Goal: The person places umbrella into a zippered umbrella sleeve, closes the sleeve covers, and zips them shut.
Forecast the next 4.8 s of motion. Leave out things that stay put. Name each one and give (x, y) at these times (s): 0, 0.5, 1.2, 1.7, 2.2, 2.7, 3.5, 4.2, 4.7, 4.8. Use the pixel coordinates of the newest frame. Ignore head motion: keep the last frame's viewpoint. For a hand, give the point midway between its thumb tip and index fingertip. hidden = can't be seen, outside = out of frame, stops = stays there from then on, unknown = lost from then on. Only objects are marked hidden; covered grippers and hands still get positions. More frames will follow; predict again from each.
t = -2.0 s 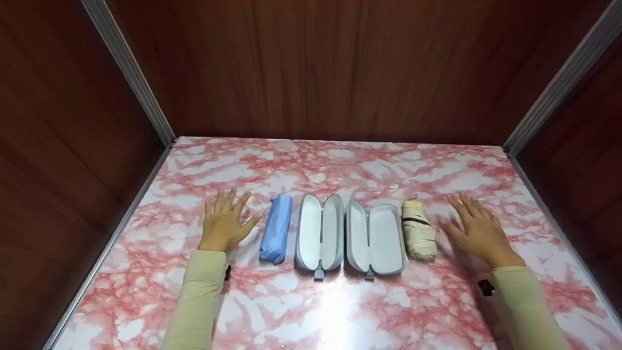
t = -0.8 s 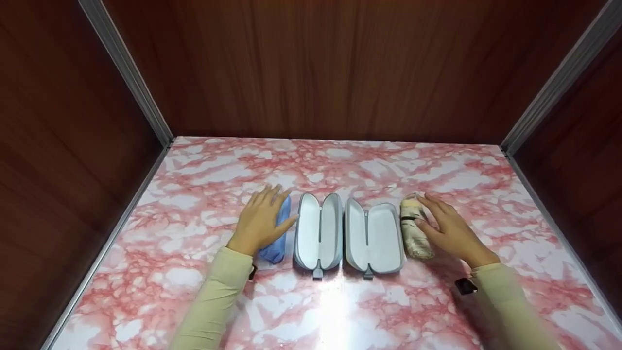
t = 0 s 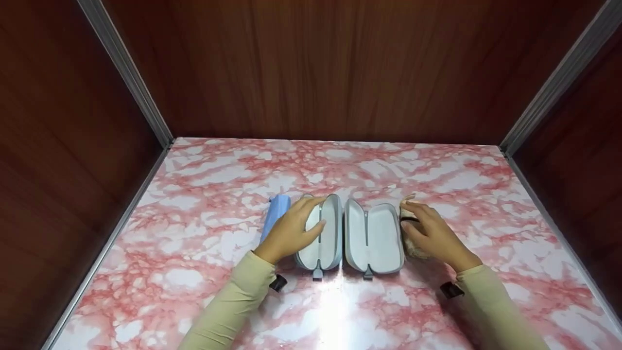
left hand: (331, 206) (351, 213) (370, 218) (371, 216) (370, 220) stops
right hand: (407, 212) (402, 214) (398, 215) (398, 216) (401, 218) (401, 218) (400, 218) (421, 212) stops

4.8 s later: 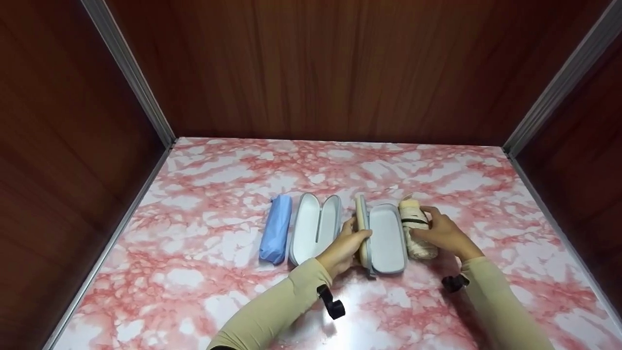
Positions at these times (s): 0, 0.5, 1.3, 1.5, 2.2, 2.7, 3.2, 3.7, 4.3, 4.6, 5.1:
beige folded umbrella: (417, 229) (416, 229) (416, 217) (407, 222) (391, 232) (388, 235) (389, 236) (391, 237) stops
left hand: (368, 221) (369, 219) (370, 219) (370, 218) (370, 218) (371, 219) (374, 218) (380, 221) stops
right hand: (419, 215) (416, 212) (420, 201) (411, 203) (394, 216) (396, 217) (398, 223) (401, 224) (403, 204) stops

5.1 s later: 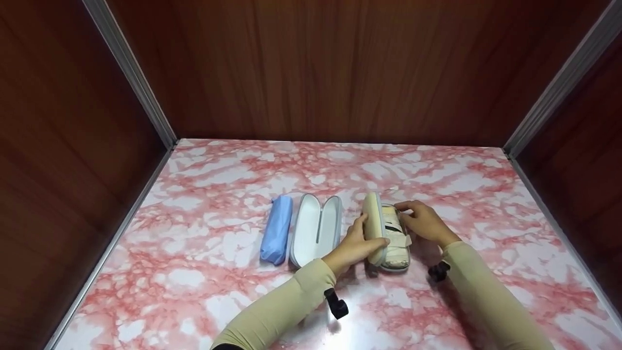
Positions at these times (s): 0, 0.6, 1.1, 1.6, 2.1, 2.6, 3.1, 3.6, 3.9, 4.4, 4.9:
left hand: (381, 223) (391, 229) (394, 241) (395, 244) (395, 243) (385, 230) (380, 214) (381, 203) (374, 205) stops

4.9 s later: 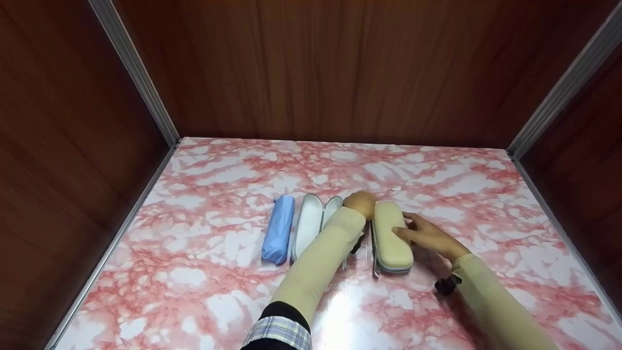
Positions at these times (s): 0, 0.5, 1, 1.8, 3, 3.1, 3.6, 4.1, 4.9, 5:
left hand: (375, 203) (374, 200) (374, 197) (374, 195) (379, 197) (380, 196) (380, 196) (376, 210) (387, 217) (387, 218)

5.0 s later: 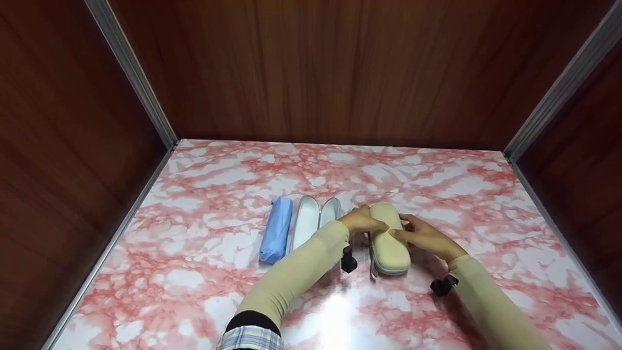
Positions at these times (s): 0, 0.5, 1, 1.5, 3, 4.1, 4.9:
right hand: (398, 220) (400, 218) (395, 206) (382, 199) stops

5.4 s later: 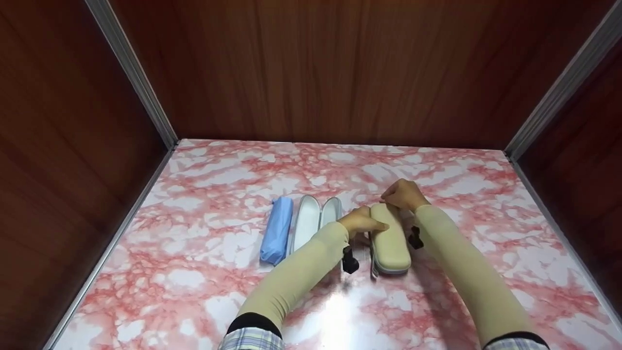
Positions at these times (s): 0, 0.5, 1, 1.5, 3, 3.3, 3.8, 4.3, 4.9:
right hand: (388, 195) (392, 196) (397, 203) (400, 206) (402, 207) (403, 208) (401, 208) (402, 210) (406, 216)

